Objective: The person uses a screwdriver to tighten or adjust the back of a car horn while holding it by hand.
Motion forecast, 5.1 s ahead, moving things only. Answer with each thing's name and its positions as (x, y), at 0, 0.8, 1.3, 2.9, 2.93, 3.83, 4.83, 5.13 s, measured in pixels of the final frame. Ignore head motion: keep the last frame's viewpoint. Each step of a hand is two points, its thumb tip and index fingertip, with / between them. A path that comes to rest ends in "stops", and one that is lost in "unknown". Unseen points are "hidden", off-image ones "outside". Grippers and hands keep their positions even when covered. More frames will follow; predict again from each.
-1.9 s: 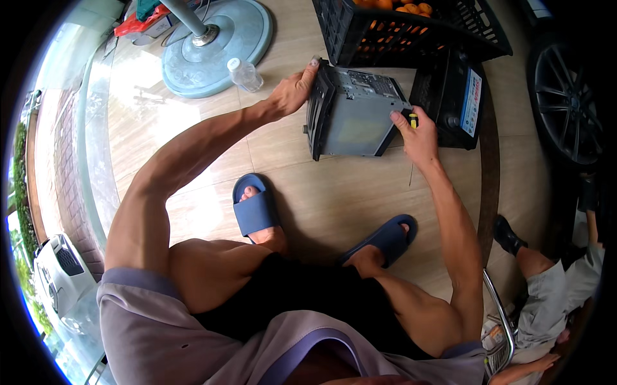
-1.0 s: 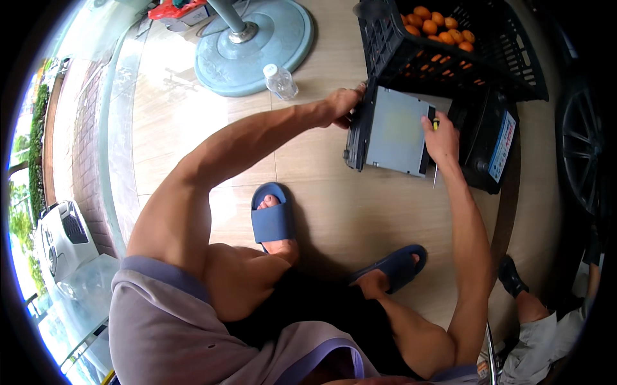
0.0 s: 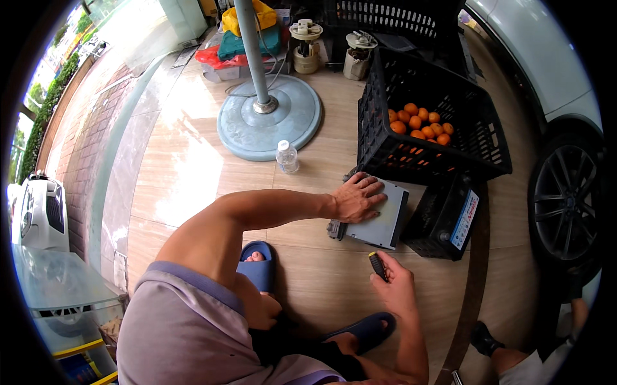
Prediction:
yellow and black screwdriver: (379, 268) (388, 247) (377, 249) (309, 194) (308, 194) (305, 194) (420, 240) (464, 234)
round black car horn with red ring: hidden hidden hidden hidden hidden (338, 65) (392, 176) (392, 221)
right hand: (373, 276)/(379, 252) (380, 260)/(392, 246) (375, 261)/(377, 255) (302, 202)/(312, 189) (303, 203)/(312, 190) (297, 207)/(307, 185) (412, 251)/(418, 247) (455, 235)/(453, 244)

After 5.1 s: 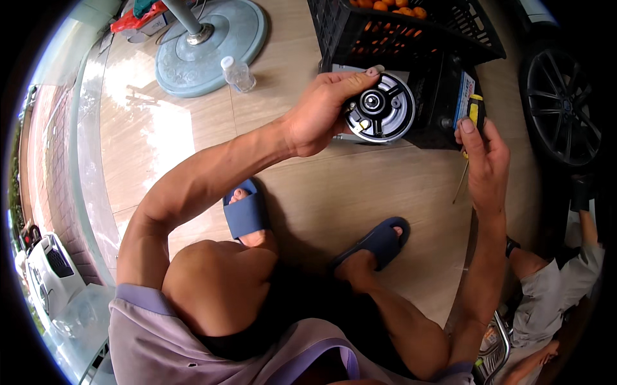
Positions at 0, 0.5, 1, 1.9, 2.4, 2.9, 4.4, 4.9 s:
yellow and black screwdriver: (474, 117) (478, 136) (435, 129) (385, 167) (387, 172) (387, 179) (404, 188) (391, 180)
round black car horn with red ring: (379, 108) (354, 145) (355, 145) (337, 136) (335, 136) (332, 134) (340, 137) (342, 139)
left hand: (371, 68)/(388, 92) (340, 117)/(369, 129) (325, 100)/(378, 123) (319, 104)/(354, 114) (313, 105)/(352, 116) (311, 105)/(349, 119) (318, 106)/(350, 114) (314, 105)/(355, 113)
right hand: (464, 119)/(462, 131) (476, 134)/(478, 117) (440, 148)/(435, 125) (385, 169)/(379, 151) (382, 171)/(378, 153) (382, 177)/(382, 159) (386, 192)/(392, 173) (381, 186)/(384, 168)

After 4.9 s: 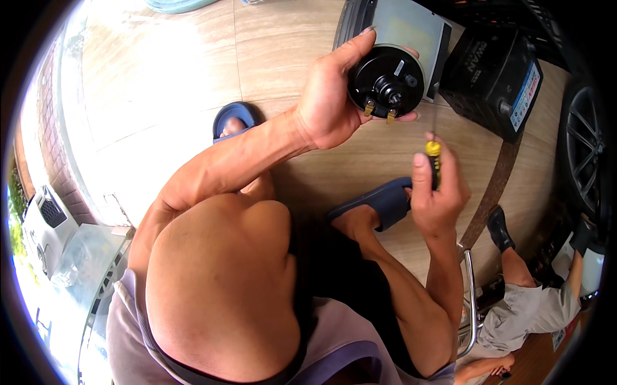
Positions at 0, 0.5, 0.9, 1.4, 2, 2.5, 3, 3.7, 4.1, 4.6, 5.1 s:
yellow and black screwdriver: (433, 152) (431, 155) (434, 150) (430, 149) (429, 149) (435, 148) (477, 158) (431, 122) (435, 116) (438, 106) (434, 54)
round black car horn with red ring: (386, 83) (390, 82) (390, 88) (396, 85) (400, 93) (403, 90) (401, 98) (398, 136) (393, 125) (390, 114) (379, 124)
left hand: (356, 28)/(410, 55) (362, 26)/(416, 50) (369, 35)/(425, 60) (410, 137)/(421, 53) (409, 138)/(428, 48) (418, 161)/(416, 45) (409, 145)/(418, 45) (396, 157)/(440, 97) (386, 77)/(400, 84) (375, 94)/(392, 110) (369, 93)/(383, 109)
right hand: (419, 155)/(427, 134) (427, 162)/(425, 140) (427, 157)/(429, 140) (424, 155)/(424, 140) (420, 154)/(422, 140) (424, 154)/(427, 141) (474, 162)/(477, 136) (411, 131)/(415, 127) (417, 128)/(419, 123) (422, 115)/(420, 109) (431, 74)/(441, 53)

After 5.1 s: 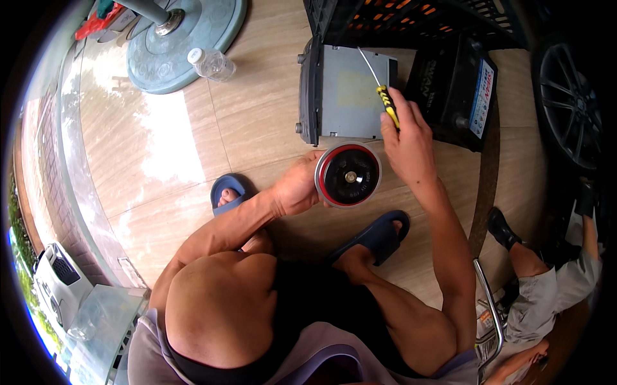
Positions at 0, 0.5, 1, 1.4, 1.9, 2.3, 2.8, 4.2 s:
yellow and black screwdriver: (385, 96) (415, 91) (447, 105) (391, 168) (383, 208) (338, 197) (354, 222) (336, 209)
round black car horn with red ring: (348, 176) (348, 177) (334, 142) (330, 118) (323, 118) (321, 120) (320, 117) (323, 132)
left hand: (334, 151)/(350, 161) (334, 155)/(349, 161) (317, 133)/(334, 139) (311, 110)/(330, 111) (306, 111)/(324, 101) (303, 111)/(322, 102) (297, 108)/(320, 103) (295, 125)/(320, 113)
right hand: (385, 117)/(391, 93) (411, 101)/(424, 88) (446, 138)/(463, 108) (382, 197)/(389, 176) (357, 227)/(370, 203) (337, 227)/(348, 203) (335, 231)/(347, 208) (328, 230)/(340, 206)

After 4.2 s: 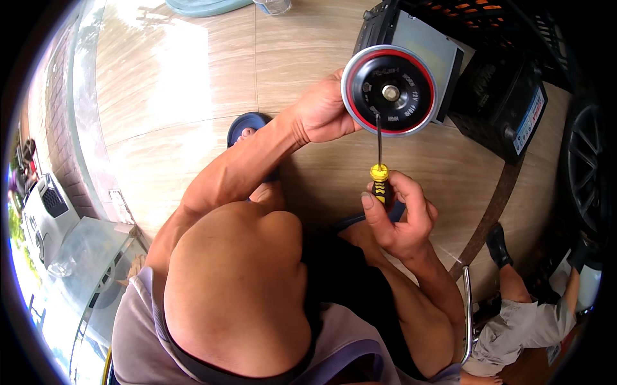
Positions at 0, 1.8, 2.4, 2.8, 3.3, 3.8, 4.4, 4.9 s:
yellow and black screwdriver: (380, 175) (388, 180) (371, 192) (367, 197) (376, 190) (373, 173) (381, 160) (399, 209)
round black car horn with red ring: (389, 91) (392, 80) (389, 80) (390, 83) (393, 80) (394, 80) (397, 84) (386, 81)
left hand: (361, 74)/(389, 71) (370, 73)/(390, 67) (367, 72)/(388, 66) (367, 73)/(390, 69) (369, 70)/(392, 66) (371, 69)/(394, 65) (375, 72)/(395, 67) (364, 72)/(384, 69)
right hand: (364, 196)/(384, 174) (367, 204)/(388, 180) (362, 206)/(381, 184) (355, 212)/(375, 187) (356, 209)/(379, 183) (359, 205)/(378, 181) (372, 190)/(387, 168) (374, 209)/(401, 186)

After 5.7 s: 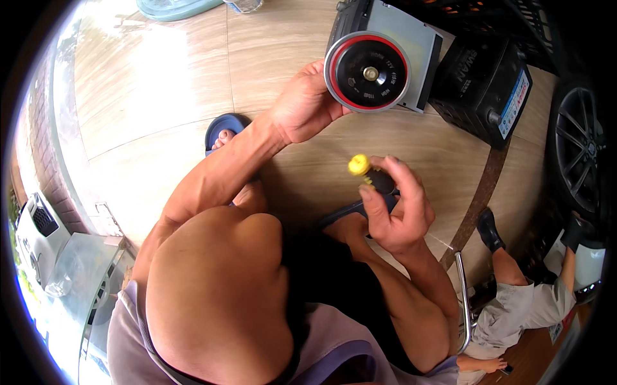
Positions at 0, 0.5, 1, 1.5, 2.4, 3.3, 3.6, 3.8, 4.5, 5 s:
yellow and black screwdriver: (362, 167) (378, 131) (405, 164) (403, 146) (409, 133) (485, 100) (447, 87) (449, 88) (449, 85) (462, 82)
round black car horn with red ring: (368, 72) (369, 70) (370, 70) (375, 73) (379, 84) (394, 117) (407, 155) (409, 158) (404, 158) (389, 146)
left hand: (345, 64)/(363, 60) (347, 61)/(364, 62) (349, 62)/(366, 59) (352, 64)/(369, 60) (352, 63)/(370, 69) (372, 85)/(384, 100) (397, 127)/(401, 143) (393, 135)/(400, 146) (392, 134)/(391, 153) (380, 107)/(379, 123)
right hand: (360, 182)/(384, 154) (383, 170)/(393, 140) (411, 186)/(403, 149) (426, 187)/(413, 144) (423, 184)/(414, 144) (465, 127)/(467, 103) (446, 120)/(449, 101) (446, 121)/(447, 103) (446, 115)/(448, 96) (459, 124)/(462, 97)

